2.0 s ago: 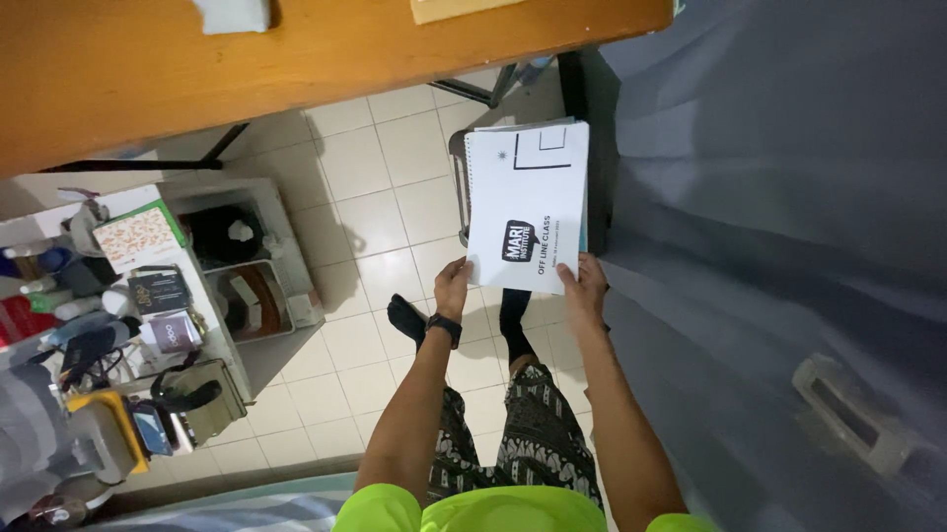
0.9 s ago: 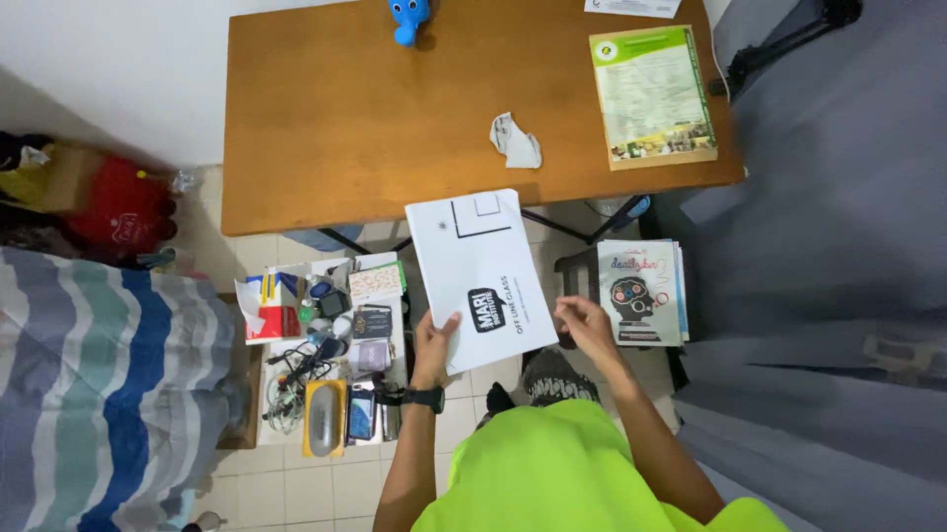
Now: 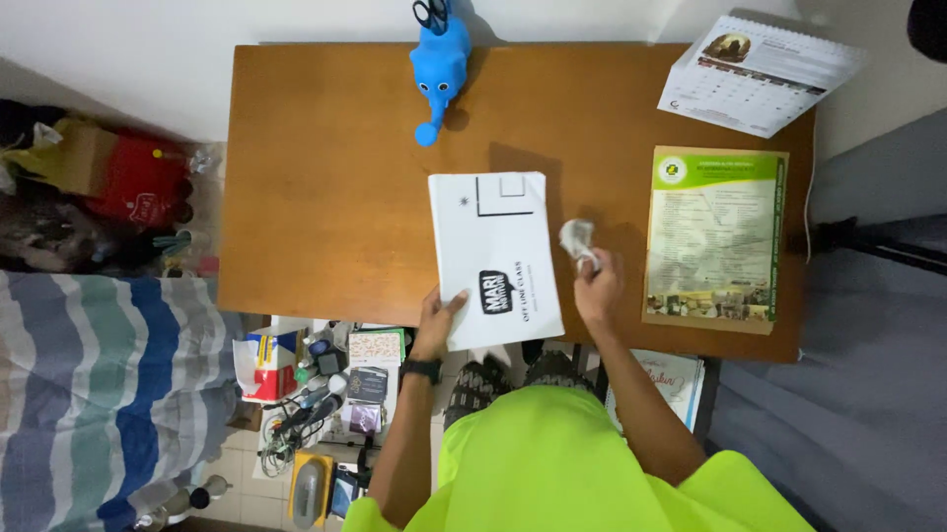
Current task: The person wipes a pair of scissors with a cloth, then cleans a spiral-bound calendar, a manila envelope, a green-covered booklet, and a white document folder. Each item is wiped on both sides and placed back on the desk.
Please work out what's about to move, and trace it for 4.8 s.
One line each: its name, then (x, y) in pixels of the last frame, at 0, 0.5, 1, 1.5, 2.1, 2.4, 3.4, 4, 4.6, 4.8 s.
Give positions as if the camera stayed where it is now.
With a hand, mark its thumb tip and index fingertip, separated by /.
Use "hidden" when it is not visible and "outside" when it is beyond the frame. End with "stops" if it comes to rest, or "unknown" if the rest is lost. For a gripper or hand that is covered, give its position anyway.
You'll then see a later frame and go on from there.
white MARI Institute booklet: (496, 260) (504, 261) (507, 266) (509, 257) (510, 261) stops
small light grey cloth: (579, 242) (501, 261) (555, 196) (527, 264) (469, 234) (506, 292) (525, 293) (511, 259) (496, 207) (485, 285)
left hand: (470, 290)/(464, 283) (485, 287)/(479, 274) (482, 284)/(480, 278) (461, 284)/(465, 286) (469, 315)/(470, 310) stops
right hand: (583, 263)/(587, 254) (503, 275)/(499, 264) (530, 219)/(533, 198) (521, 294)/(513, 271) (466, 265)/(462, 240) (501, 320)/(498, 291) (520, 322)/(514, 298) (509, 288)/(502, 266) (489, 232)/(486, 210) (485, 308)/(474, 287)

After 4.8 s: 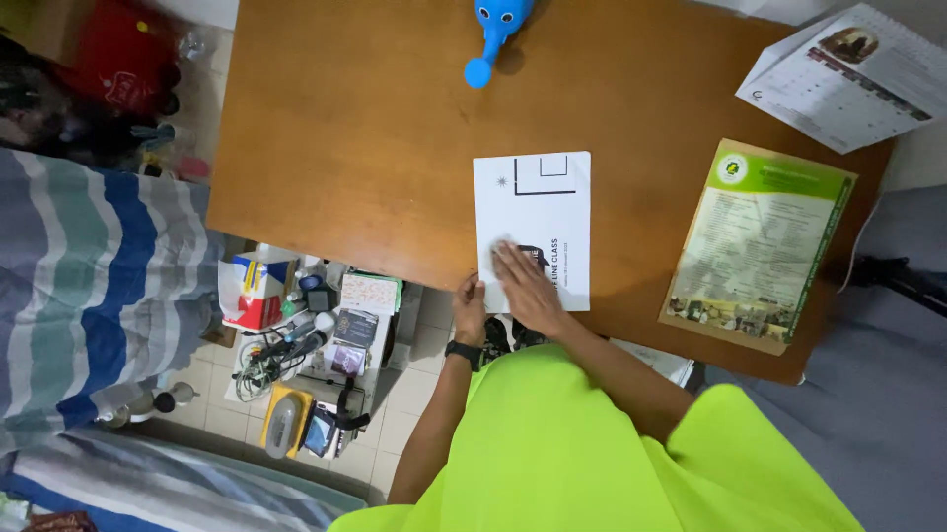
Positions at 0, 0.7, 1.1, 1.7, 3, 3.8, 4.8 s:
white MARI Institute booklet: (533, 232) (524, 233) (549, 242) (561, 220) (528, 213) stops
small light grey cloth: (503, 248) (564, 279) (588, 259) (626, 243) (574, 168) (587, 169) (585, 177)
left hand: (478, 274)/(480, 269) (466, 269)/(463, 263) (508, 291)/(513, 274) (500, 246)/(486, 257) (467, 239)/(466, 249) (468, 252)/(464, 247) (463, 243)/(460, 249)
right hand: (500, 274)/(492, 249) (557, 302)/(560, 277) (595, 271)/(585, 262) (620, 260)/(627, 244) (550, 202)/(549, 180) (550, 202)/(557, 181) (555, 213)/(561, 189)

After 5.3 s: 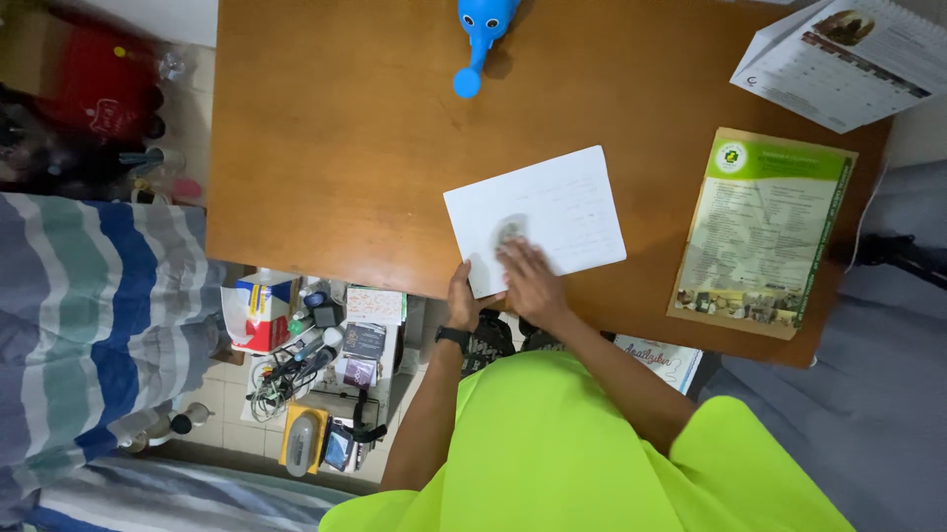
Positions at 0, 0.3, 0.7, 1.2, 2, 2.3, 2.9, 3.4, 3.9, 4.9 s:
white MARI Institute booklet: (534, 222) (535, 222) (535, 220) (533, 228) (477, 250) (415, 248) (405, 231) (481, 272) (555, 341) (766, 235)
small light grey cloth: (511, 232) (582, 173) (547, 230) (536, 230) (529, 236) (540, 228) (547, 242) stops
left hand: (470, 255)/(470, 258) (481, 265)/(478, 257) (479, 267)/(481, 263) (477, 269)/(477, 260) (416, 283)/(409, 268) (363, 280)/(361, 264) (345, 294)/(362, 253) (424, 288)/(428, 269) (524, 304)/(552, 303) (670, 259)/(665, 234)
right hand: (503, 269)/(496, 247) (556, 203)/(560, 184) (536, 265)/(529, 254) (540, 278)/(524, 256) (532, 283)/(517, 253) (531, 262)/(526, 233) (493, 276)/(475, 257) (540, 308)/(543, 306) (607, 332)/(612, 308) (789, 275)/(791, 272)

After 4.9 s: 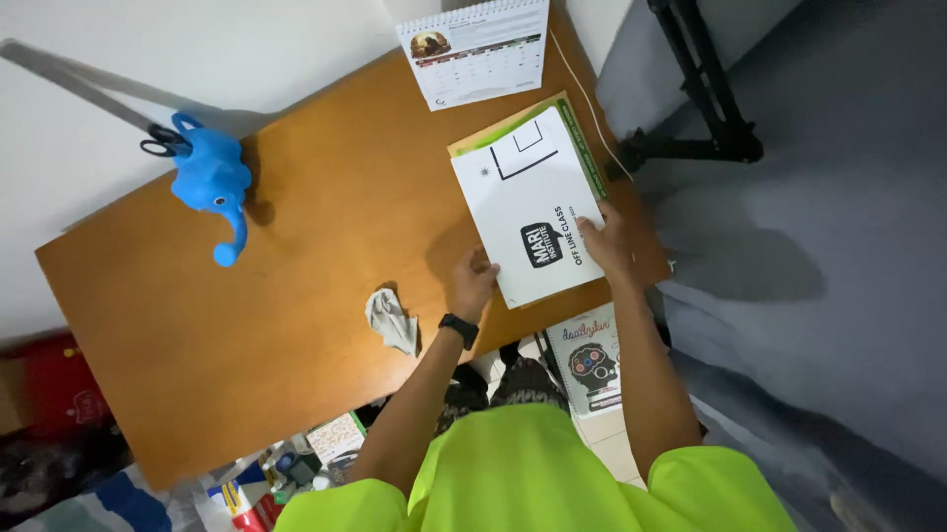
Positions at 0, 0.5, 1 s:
left hand: (498, 261)/(485, 242) (509, 253)/(495, 233) (498, 344)/(493, 325)
right hand: (580, 219)/(586, 214) (586, 211)/(605, 189) (578, 322)/(580, 314)

